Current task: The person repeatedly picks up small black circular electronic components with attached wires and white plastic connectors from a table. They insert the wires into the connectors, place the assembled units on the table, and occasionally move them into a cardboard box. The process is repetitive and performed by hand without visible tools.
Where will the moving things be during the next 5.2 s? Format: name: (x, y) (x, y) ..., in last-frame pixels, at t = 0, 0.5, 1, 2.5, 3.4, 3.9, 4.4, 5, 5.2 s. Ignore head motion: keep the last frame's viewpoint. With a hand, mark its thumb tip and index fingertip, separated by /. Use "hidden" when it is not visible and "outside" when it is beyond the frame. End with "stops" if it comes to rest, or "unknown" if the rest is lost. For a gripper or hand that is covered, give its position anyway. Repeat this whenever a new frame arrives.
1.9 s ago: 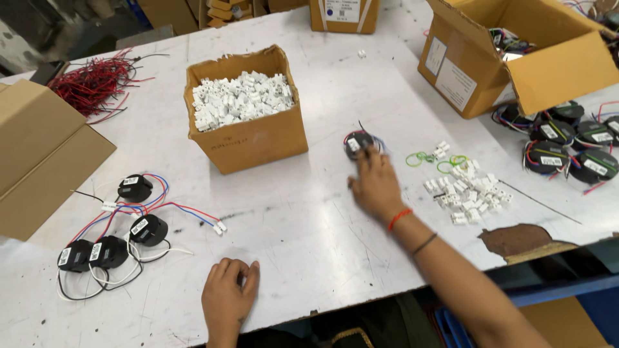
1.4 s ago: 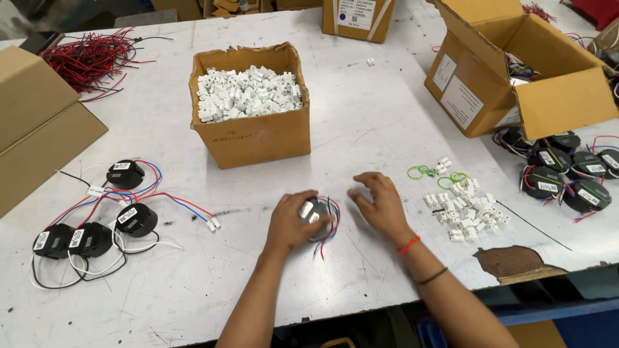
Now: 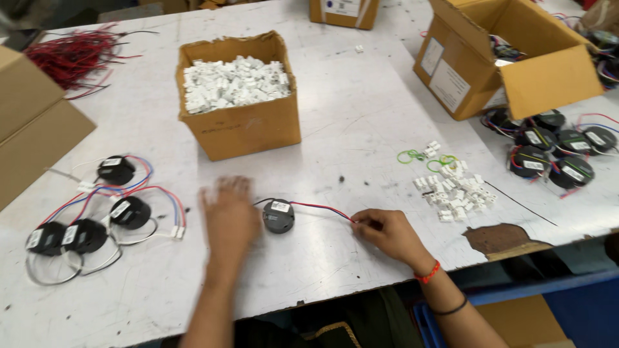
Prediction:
black round wired module: (279, 216) (274, 204) (273, 206) (262, 212) (263, 214) (267, 216) (263, 218) (258, 221) (270, 225)
white plastic connector: hidden hidden (347, 176) (355, 188) (353, 190) (346, 195) (351, 183) (352, 179) (352, 177)
left hand: (253, 208)/(248, 179) (305, 211)/(329, 200) (321, 222)/(325, 221) (328, 186)/(325, 188) (328, 189)/(325, 191) (323, 181)/(322, 181) (309, 188)/(309, 183) (312, 219)/(320, 211) (345, 235)/(353, 227)
right hand: (358, 228)/(355, 221) (416, 186)/(409, 174) (341, 180)/(344, 170) (356, 182)/(368, 175) (353, 184)/(366, 177) (347, 189)/(361, 181) (354, 174)/(357, 172) (356, 171)/(357, 169) (357, 169)/(358, 169)

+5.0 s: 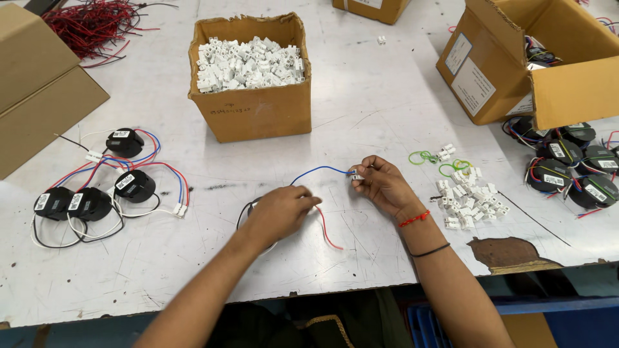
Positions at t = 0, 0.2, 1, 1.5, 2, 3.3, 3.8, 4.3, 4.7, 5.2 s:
black round wired module: (254, 208) (266, 213) (260, 206) (264, 210) (265, 207) (258, 208) (213, 190) (165, 198) stops
white plastic connector: (357, 175) (357, 173) (357, 173) (360, 168) (356, 180) (342, 181) (236, 154) stops
black round wired module: (548, 175) (548, 175) (548, 175) (548, 175) (548, 175) (548, 175) (548, 175) (574, 136) (324, 171) (310, 181)
left hand: (310, 212)/(319, 205) (341, 232)/(351, 225) (313, 218)/(322, 213) (342, 204)/(347, 200) (339, 197)/(339, 192) (323, 192)/(323, 187) (227, 191)/(215, 174) (287, 240)/(280, 222) (307, 179)/(315, 158) (319, 175)/(319, 173)
right hand: (361, 167)/(363, 166) (363, 166)/(363, 166) (362, 166)/(356, 167) (365, 173)/(360, 164) (359, 183)/(352, 176) (351, 183)/(345, 168) (522, 187)/(530, 183) (568, 137)/(588, 133) (318, 186)/(326, 167) (457, 172)/(466, 171)

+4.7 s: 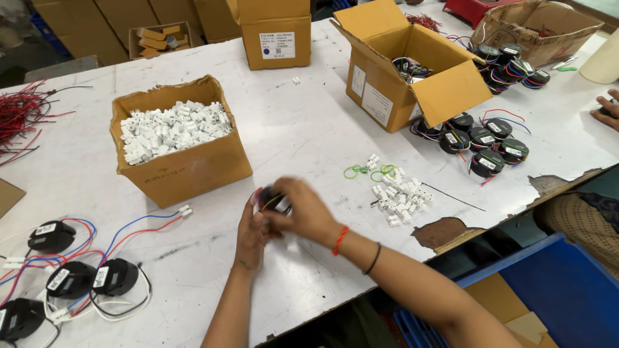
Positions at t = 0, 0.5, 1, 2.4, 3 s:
black round wired module: (274, 201) (262, 213) (265, 212) (270, 214) (271, 214)
yellow rubber band: hidden (389, 171) (392, 167) (392, 159) (344, 145)
green rubber band: (350, 173) (350, 173) (350, 173) (350, 173) (352, 146)
left hand: (260, 213)/(263, 192) (270, 206)/(271, 205) (274, 206)/(273, 202) (281, 209)/(278, 203) (284, 209)/(280, 203)
right hand: (271, 217)/(274, 197) (391, 172)/(398, 169) (395, 157)/(401, 154) (387, 154)/(386, 154) (360, 167)/(365, 161)

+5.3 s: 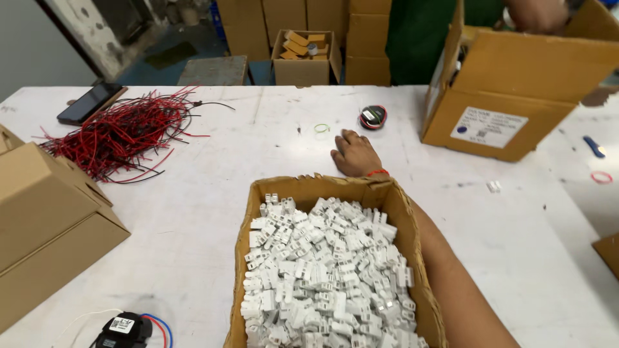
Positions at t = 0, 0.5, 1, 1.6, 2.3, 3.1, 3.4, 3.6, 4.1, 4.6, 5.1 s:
right hand: (327, 150)/(331, 131) (272, 169)/(263, 158) (374, 188)/(365, 183) outside/(563, 328) outside outside outside outside outside outside outside

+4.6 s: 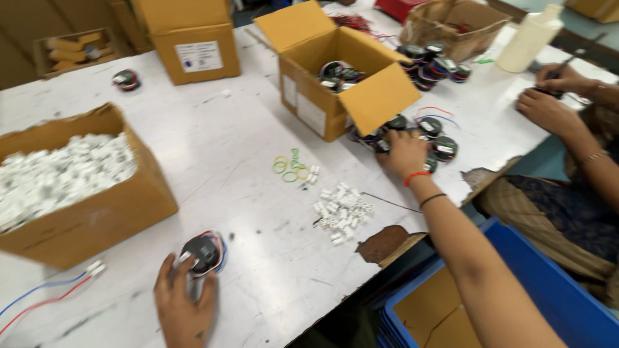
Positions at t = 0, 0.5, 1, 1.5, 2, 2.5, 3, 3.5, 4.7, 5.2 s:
black round wired module: (387, 144) (293, 238) (261, 260) (235, 278) (206, 287) (194, 296) (177, 303) stops
black round wired module: (428, 165) (428, 165) (428, 165) (428, 165) (428, 165) (405, 172) (240, 283) (254, 288) (273, 289) (244, 277)
left hand: (213, 275)/(193, 258) (274, 250)/(265, 233) (247, 257)/(239, 245) (218, 277)/(210, 266) (205, 291)/(186, 287) (208, 308)/(188, 300) (251, 275)/(246, 252) (280, 279)/(256, 257) (272, 295)/(243, 266) (249, 280)/(224, 267)
right hand: (379, 158)/(391, 139) (293, 256)/(290, 226) (222, 268)/(214, 258) (256, 239)/(258, 233) (323, 166)/(319, 161) (395, 177)/(405, 160) (263, 289)/(254, 264) (285, 277)/(287, 266) (266, 238)/(270, 235) (304, 152)/(298, 145)

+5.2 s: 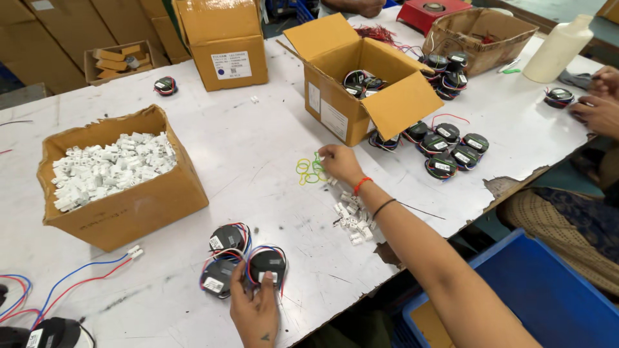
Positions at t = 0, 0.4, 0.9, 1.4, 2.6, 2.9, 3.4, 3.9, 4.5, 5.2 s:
black round wired module: (267, 267) (245, 252) stops
black round wired module: (440, 166) (440, 162) (420, 199) (263, 272) (244, 271) (250, 271) (256, 266) stops
black round wired module: (464, 157) (464, 157) (464, 157) (464, 157) (464, 157) (464, 157) (465, 156) (456, 188) (246, 279) (287, 277)
left hand: (268, 276)/(245, 262) (264, 286)/(240, 275) (285, 293)/(271, 265) (256, 269)/(241, 250) (236, 272)/(231, 258) (260, 267)/(232, 260) (248, 278)/(223, 269) (262, 285)/(249, 277) (231, 285)/(239, 266) (297, 277)/(280, 262)
right hand: (325, 156)/(320, 150) (418, 155)/(427, 147) (395, 208)/(418, 194) (272, 279)/(274, 272) (263, 284)/(257, 277) (303, 183)/(299, 173) (431, 140)/(436, 131) (442, 190)/(463, 181) (255, 307)/(251, 286) (299, 236)/(300, 228)

